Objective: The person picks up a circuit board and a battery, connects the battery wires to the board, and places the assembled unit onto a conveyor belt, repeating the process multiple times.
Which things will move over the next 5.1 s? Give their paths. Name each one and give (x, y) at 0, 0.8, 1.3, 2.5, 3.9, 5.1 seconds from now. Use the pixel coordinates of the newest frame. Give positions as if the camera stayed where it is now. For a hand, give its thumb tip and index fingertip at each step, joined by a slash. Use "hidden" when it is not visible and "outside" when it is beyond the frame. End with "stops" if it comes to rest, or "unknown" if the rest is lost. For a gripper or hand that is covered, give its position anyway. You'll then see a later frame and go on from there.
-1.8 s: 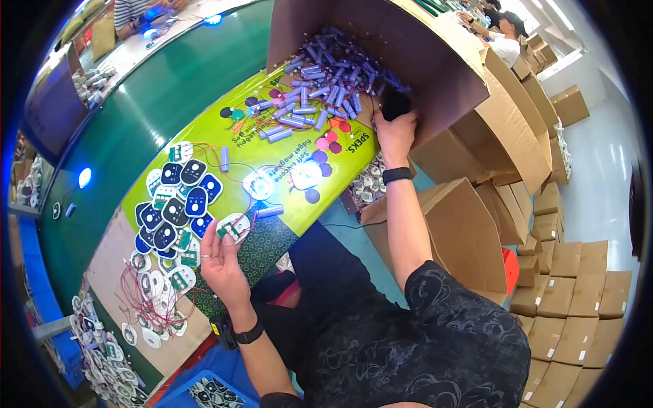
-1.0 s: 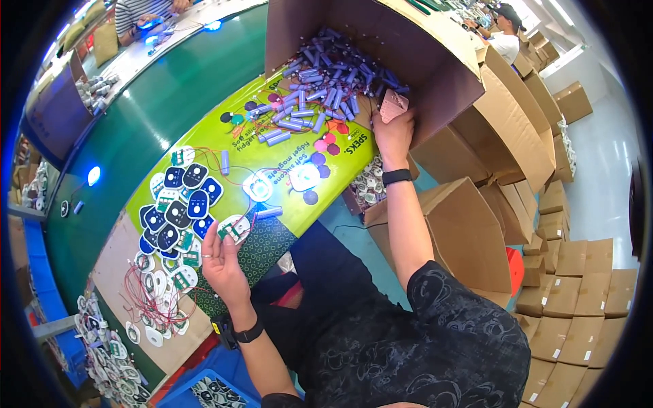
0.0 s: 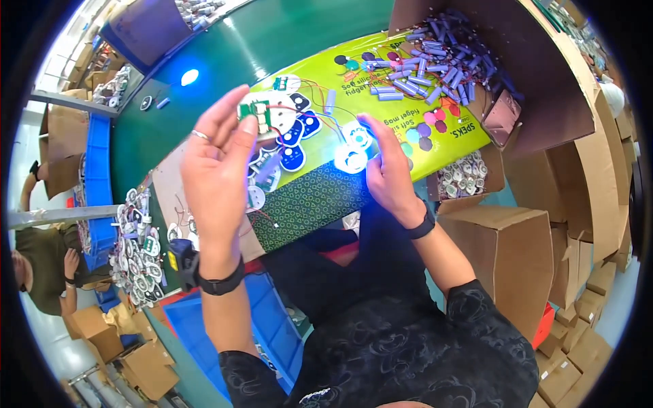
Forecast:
white and green circuit board: (267, 114) outside (244, 39) (231, 49) stops
purple battery with wires: (268, 166) outside (253, 26) stops
white LED module with wires: (351, 159) (276, 34) stops
white and green circuit board: (287, 85) (287, 85) (287, 85) (315, 78) (300, 106) (278, 97)
purple battery with wires: (330, 102) (330, 102) (330, 102) (329, 118) hidden (330, 131)
white LED module with wires: (358, 135) (357, 137) (358, 136) (349, 141) (336, 146) (345, 146)
left hand: (252, 119)/(241, 90) outside (255, 47)/(244, 43) (316, 72)/(316, 50) (280, 80)/(314, 80) (251, 88)/(286, 76)
right hand: (378, 160)/(365, 117) (369, 159)/(360, 128) (371, 153)/(362, 122) (328, 107)/(338, 87) (324, 91)/(320, 101) (339, 157)/(347, 128)

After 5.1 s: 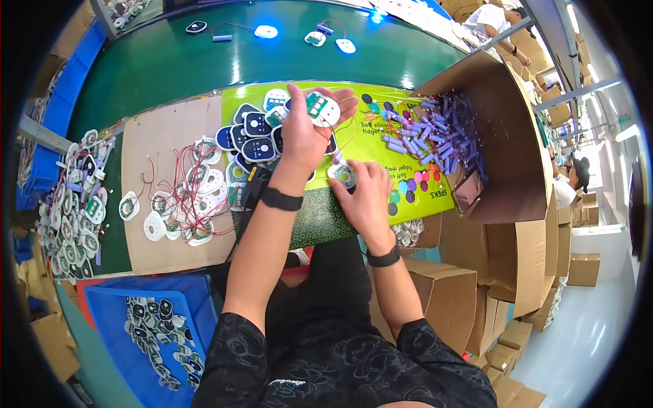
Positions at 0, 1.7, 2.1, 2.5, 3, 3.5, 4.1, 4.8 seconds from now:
white and green circuit board: (322, 109) (368, 144) (344, 169) (351, 168) (343, 168) (337, 175) stops
purple battery with wires: (338, 158) (370, 188) (373, 182) (369, 180) (363, 178) (357, 178) stops
white LED module with wires: (129, 206) (129, 206) (129, 206) (129, 206) (130, 205) (79, 245) hidden hidden
left hand: (291, 85)/(330, 92) (370, 126)/(378, 135) (338, 166)/(338, 153) (351, 169)/(344, 155) (326, 163)/(338, 149) (330, 173)/(332, 158) (325, 178)/(333, 175) (336, 178)/(339, 175)
right hand: (334, 184)/(352, 161) (389, 272)/(383, 250) (291, 292)/(274, 274) (173, 252)/(162, 240) (135, 168)/(133, 160) unknown

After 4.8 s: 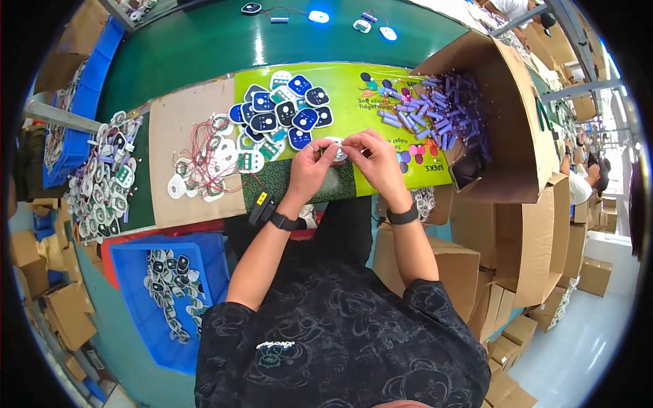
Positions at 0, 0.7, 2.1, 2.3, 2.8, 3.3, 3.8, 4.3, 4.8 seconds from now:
purple battery with wires: (355, 150) (353, 152) (346, 185) stops
left hand: (332, 147)/(337, 144) (327, 143)/(330, 128) stops

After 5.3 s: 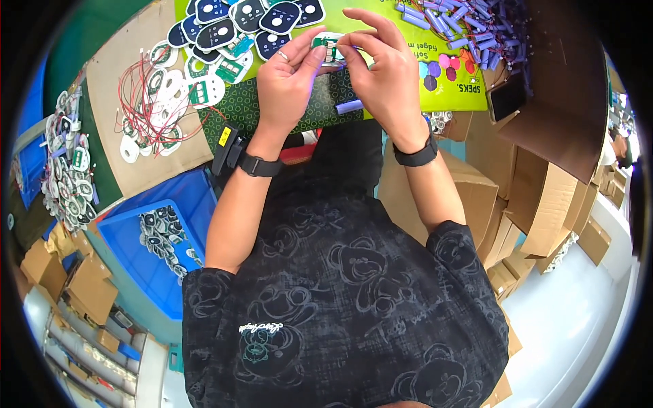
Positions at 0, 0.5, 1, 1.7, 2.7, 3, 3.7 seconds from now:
white and green circuit board: (329, 49) (338, 49) (481, 9) hidden hidden hidden hidden
purple battery with wires: (349, 106) (356, 112) (460, 43) hidden hidden hidden hidden
white LED module with wires: hidden (388, 72) (390, 51) hidden hidden hidden hidden
white and green circuit board: hidden hidden hidden outside outside outside (316, 63)
left hand: (324, 49)/(325, 29) (322, 48)/(319, 26) outside unknown
right hand: (348, 48)/(348, 41) (391, 35)/(389, 25) (429, 57)/(426, 50) (412, 62)/(415, 56) (413, 61)/(418, 55) (408, 64)/(411, 61) (409, 57)/(412, 56)

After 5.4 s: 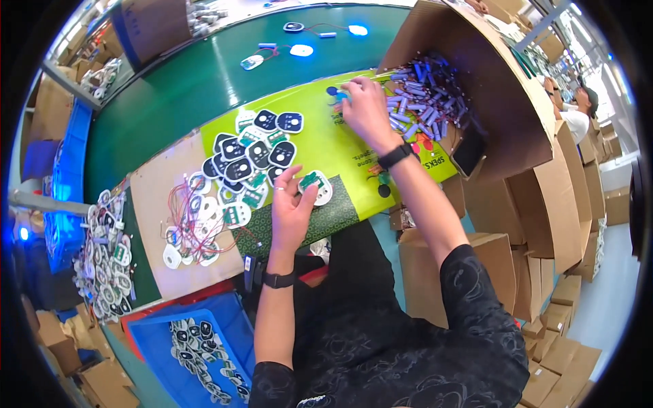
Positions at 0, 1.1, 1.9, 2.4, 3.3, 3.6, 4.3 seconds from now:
purple battery with wires: hidden (374, 127) (366, 150) (388, 170) hidden hidden hidden
purple battery with wires: hidden (352, 144) (340, 153) stops
left hand: (315, 189)/(303, 168) (309, 184)/(305, 172) (309, 181)/(318, 176) (309, 183)/(317, 178) (305, 183)/(312, 173) (323, 187)/(324, 179) (313, 180)/(316, 168)
right hand: (346, 100)/(343, 91) (379, 98)/(373, 88) (367, 158)/(367, 136) (381, 175)/(379, 166) (339, 182)/(344, 172) (342, 184)/(344, 179) (337, 177)/(337, 172)

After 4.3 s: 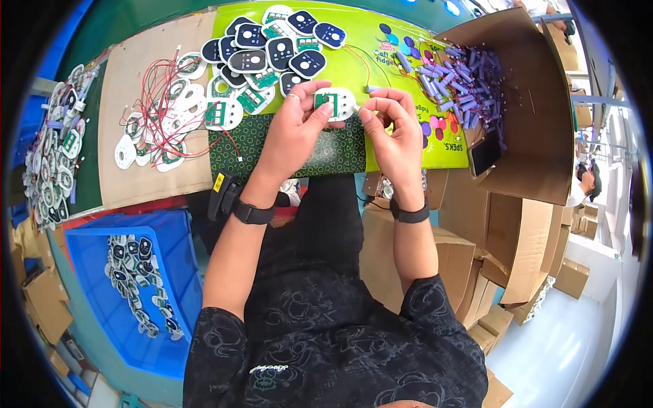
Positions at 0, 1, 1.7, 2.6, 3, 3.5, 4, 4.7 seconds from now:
white and green circuit board: (335, 104) (340, 108) (337, 102) (351, 110) (357, 113) (352, 114) (347, 112) (347, 118)
white LED module with wires: (124, 152) (124, 152) (124, 152) (124, 152) (124, 152) (81, 159) hidden (417, 129)
left hand: (336, 104)/(341, 93) (331, 104)/(336, 90) (326, 99)/(329, 87) (346, 118)/(348, 101) (347, 112)/(349, 98) (351, 111)/(351, 95) (341, 114)/(341, 100) (336, 117)/(338, 100)
right hand: (363, 113)/(365, 108) (355, 109)/(357, 105) (346, 116)/(348, 110) (282, 113)/(281, 97) (167, 169)/(155, 164) (97, 155)/(79, 140) unknown

